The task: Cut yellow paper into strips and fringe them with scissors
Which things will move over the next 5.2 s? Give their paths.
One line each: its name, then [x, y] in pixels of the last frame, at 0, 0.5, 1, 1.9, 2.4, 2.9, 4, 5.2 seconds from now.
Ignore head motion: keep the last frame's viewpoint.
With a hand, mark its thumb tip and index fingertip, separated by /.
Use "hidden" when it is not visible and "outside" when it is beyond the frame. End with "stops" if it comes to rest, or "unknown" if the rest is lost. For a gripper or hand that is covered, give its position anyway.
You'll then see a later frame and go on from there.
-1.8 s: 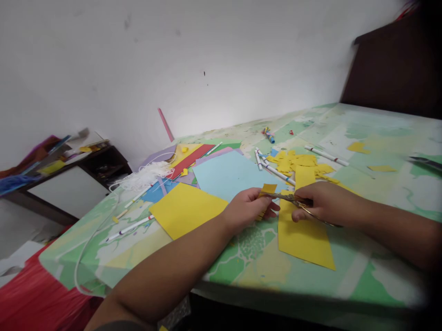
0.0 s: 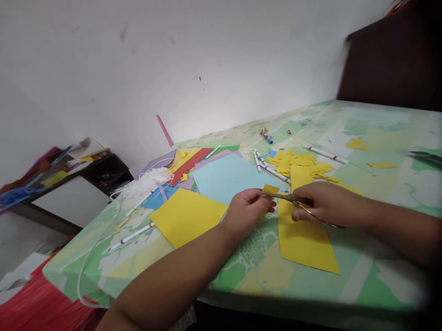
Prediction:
small fringed yellow paper strip: [269, 193] [269, 192] [268, 196] [262, 197] [265, 199] [266, 196] [263, 196] [265, 201]
left hand: [273, 195]/[274, 200] [272, 194]/[275, 198] [272, 194]/[275, 198] [264, 190]/[267, 195] [269, 191]/[270, 196] [269, 193]/[272, 199] [267, 189]/[268, 196] [271, 193]/[271, 196]

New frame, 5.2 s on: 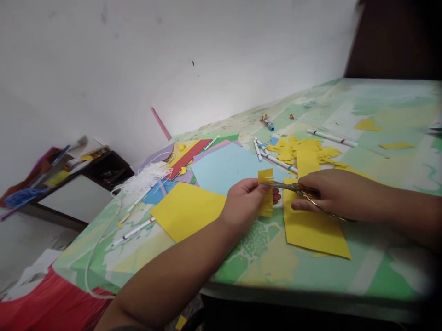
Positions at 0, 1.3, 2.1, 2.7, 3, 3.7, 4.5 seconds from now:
left hand: [273, 183]/[274, 185] [278, 186]/[276, 190] [265, 178]/[268, 180] [263, 180]/[265, 183] [265, 182]/[266, 185] [272, 185]/[273, 188] [272, 186]/[273, 190]

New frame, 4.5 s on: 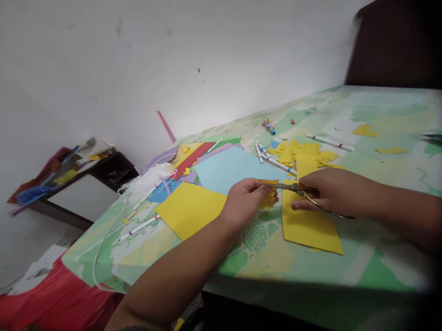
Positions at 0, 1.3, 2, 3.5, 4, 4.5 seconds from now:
small fringed yellow paper strip: [268, 195] [265, 203] [263, 210] stops

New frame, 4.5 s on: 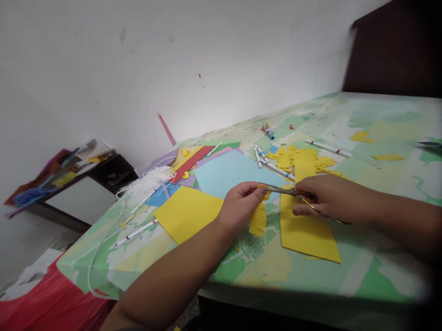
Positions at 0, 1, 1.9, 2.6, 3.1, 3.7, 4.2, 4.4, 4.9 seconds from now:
gold-handled scissors: [295, 192] [293, 195] [294, 194] [296, 193] [307, 174] [294, 190] [292, 194] [291, 196] [293, 198]
small fringed yellow paper strip: [259, 216] [259, 211] [258, 210] [259, 211] [253, 199] [251, 197] [256, 205] [257, 211] [257, 213]
left hand: [267, 189]/[267, 188] [270, 192]/[273, 196] [271, 191]/[272, 194] [273, 191]/[272, 193] [254, 181]/[257, 182] [253, 176]/[253, 181] [260, 183]/[261, 187] [267, 191]/[266, 194] [269, 194]/[268, 196]
right hand: [291, 209]/[309, 204] [289, 212]/[308, 209] [290, 214]/[313, 207] [291, 214]/[315, 206] [296, 188]/[304, 186] [286, 205]/[309, 205] [285, 210]/[309, 207] [285, 213]/[308, 211] [287, 215]/[312, 212]

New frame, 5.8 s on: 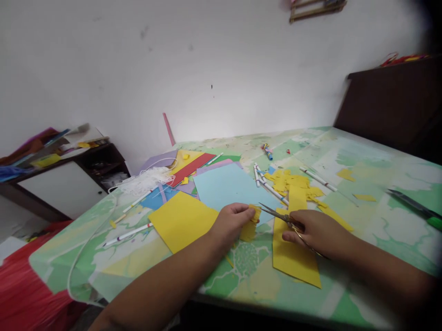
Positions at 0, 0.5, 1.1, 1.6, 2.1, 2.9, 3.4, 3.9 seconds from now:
gold-handled scissors: [287, 219] [286, 221] [285, 223] [287, 222] [289, 219] [282, 186] [339, 174] [342, 176]
small fringed yellow paper strip: [250, 224] [253, 224] [256, 230] [256, 233] [256, 224] [263, 208] [307, 191] [349, 175]
left hand: [257, 210]/[256, 214] [261, 210]/[260, 212] [267, 217]/[265, 218] [268, 217]/[267, 219] [262, 213]/[262, 214] [254, 204]/[255, 196] unknown
right hand: [282, 234]/[298, 235] [281, 234]/[297, 236] [280, 238]/[297, 238] [281, 238]/[300, 237] [287, 237]/[290, 231] [266, 198]/[273, 197] [327, 174]/[334, 189] [327, 175]/[329, 188]

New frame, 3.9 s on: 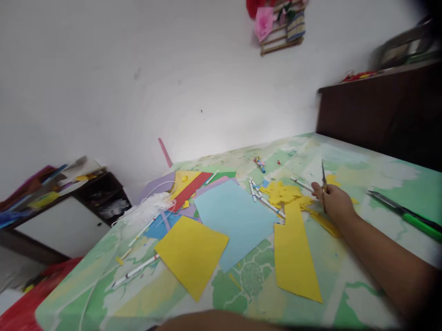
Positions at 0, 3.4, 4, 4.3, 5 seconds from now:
gold-handled scissors: [325, 185] [297, 185] [362, 279] outside outside
long notched yellow paper sheet: [295, 253] [255, 201] [285, 258] [314, 327] [276, 328]
left hand: [300, 283]/[298, 262] [243, 204]/[249, 189] [280, 290]/[279, 288] outside outside
right hand: [312, 185]/[317, 196] [264, 193]/[261, 184] [346, 291]/[325, 290] unknown

